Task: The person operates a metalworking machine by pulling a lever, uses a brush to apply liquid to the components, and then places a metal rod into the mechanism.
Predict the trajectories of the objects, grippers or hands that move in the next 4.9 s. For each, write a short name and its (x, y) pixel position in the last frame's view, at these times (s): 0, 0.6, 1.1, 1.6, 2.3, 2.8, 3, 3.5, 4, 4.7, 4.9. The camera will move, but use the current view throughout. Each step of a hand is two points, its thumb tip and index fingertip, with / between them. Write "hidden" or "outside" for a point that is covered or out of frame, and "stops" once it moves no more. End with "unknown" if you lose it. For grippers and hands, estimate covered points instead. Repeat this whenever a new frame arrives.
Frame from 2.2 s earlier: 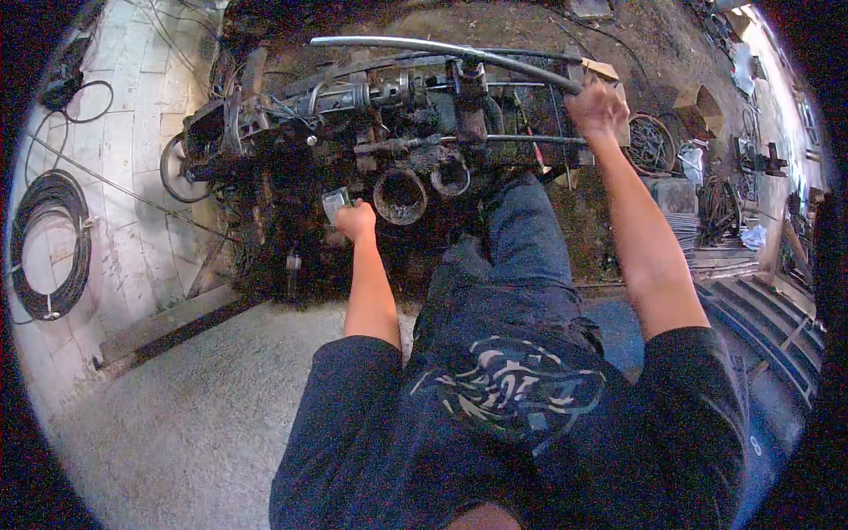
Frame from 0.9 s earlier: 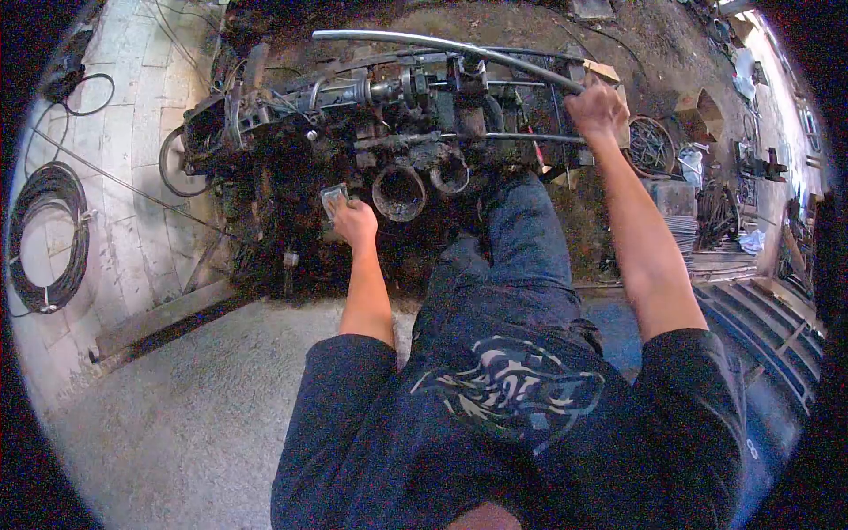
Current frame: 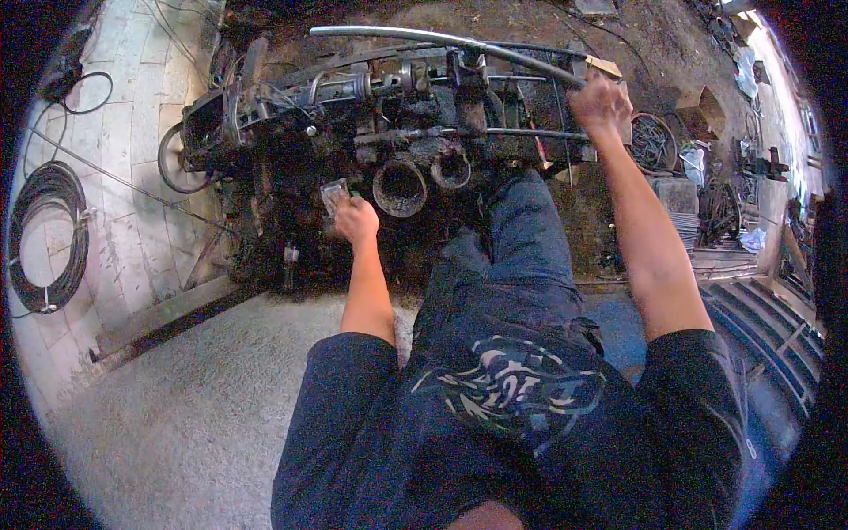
thin metal rod: hidden hidden hidden hidden hidden hidden (562, 208) (512, 203) (205, 190) (207, 180) (208, 180)
left hand: (353, 199)/(342, 194) (354, 197)/(344, 192) (353, 195)/(340, 191) (358, 199)/(357, 212) (390, 241)/(387, 254) (381, 259)/(383, 265) (375, 256)/(380, 261) (281, 246)/(284, 246) (151, 181)/(151, 181) (157, 169)/(158, 176) (157, 166)/(158, 174)
right hand: (572, 91)/(588, 84) (574, 91)/(589, 87) (571, 92)/(588, 83) (572, 94)/(590, 86) (583, 91)/(598, 79) (559, 173)/(564, 176) (557, 229)/(555, 232) (523, 233)/(521, 234) (219, 210)/(214, 191) (196, 171)/(204, 160) (196, 169)/(205, 158)

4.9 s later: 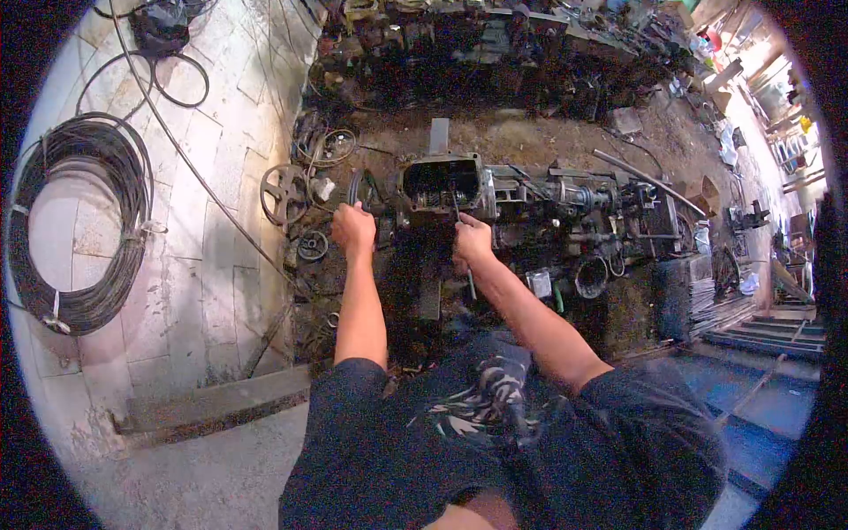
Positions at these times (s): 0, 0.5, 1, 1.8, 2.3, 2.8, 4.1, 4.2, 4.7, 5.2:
thin metal rod: (464, 241) (490, 229) (531, 221) (494, 161) (506, 157) (508, 152) (522, 144) (569, 125) (658, 293) (661, 269)
left hand: (357, 204)/(351, 214) (357, 205)/(349, 213) (358, 204)/(340, 196) (354, 199)/(345, 197) (358, 201)/(352, 207) (358, 202)/(347, 203) (350, 204)/(329, 201) (339, 223)/(322, 220) (507, 305)/(502, 308) (564, 298)/(564, 302)
right hand: (456, 225)/(456, 217) (481, 224)/(479, 205) (552, 235)/(537, 225) (530, 118)/(511, 141) (549, 110)/(533, 140) (557, 102)/(538, 129) (582, 91)/(559, 118) (654, 97)/(624, 119) (676, 364)/(676, 349) (667, 280)/(661, 270)

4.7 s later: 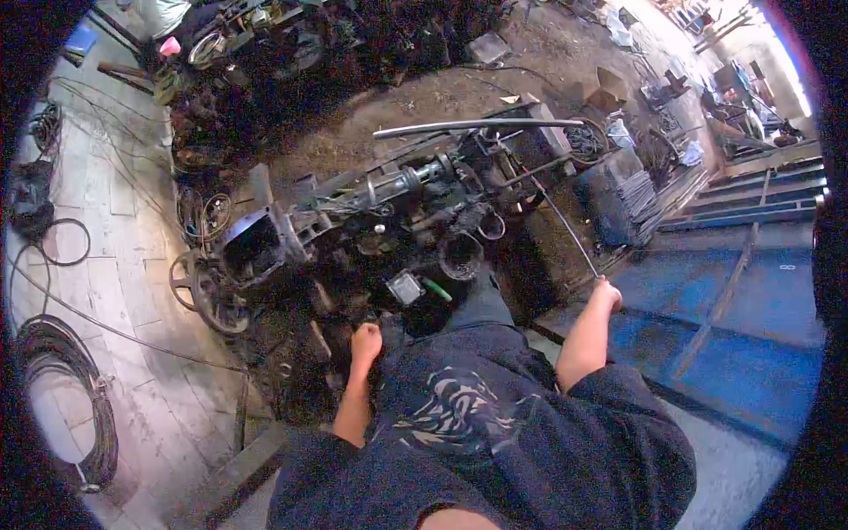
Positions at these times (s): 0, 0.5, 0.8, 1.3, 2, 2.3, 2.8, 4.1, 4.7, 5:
thin metal rod: (567, 228) (562, 198) hidden hidden hidden hidden hidden hidden hidden hidden
left hand: (375, 327)/(375, 329) (444, 287)/(448, 289) (437, 267)/(435, 276) (430, 263)/(431, 275) (429, 265)/(425, 275) (433, 264)/(432, 273) (427, 267)/(424, 275) (430, 267)/(425, 276) (437, 265)/(431, 273) (426, 270)/(419, 276)
right hand: (618, 298)/(613, 280) (575, 207)/(562, 200) (591, 153)/(580, 155) (533, 128)/(536, 123) stops

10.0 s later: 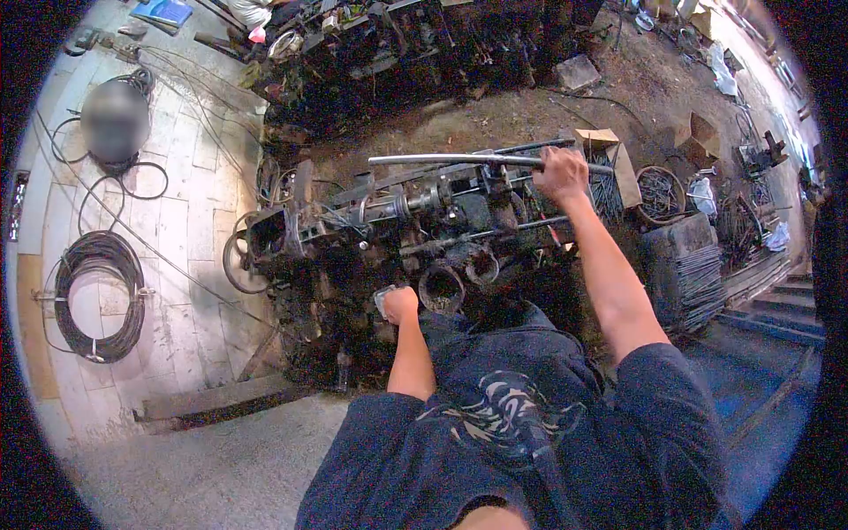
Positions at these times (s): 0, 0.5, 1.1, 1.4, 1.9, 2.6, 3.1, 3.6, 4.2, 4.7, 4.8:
right hand: (539, 171)/(547, 157) (571, 170)/(578, 167) (571, 171)/(579, 165) (575, 172)/(581, 168) (576, 172)/(580, 169) (578, 171)/(583, 169) stops

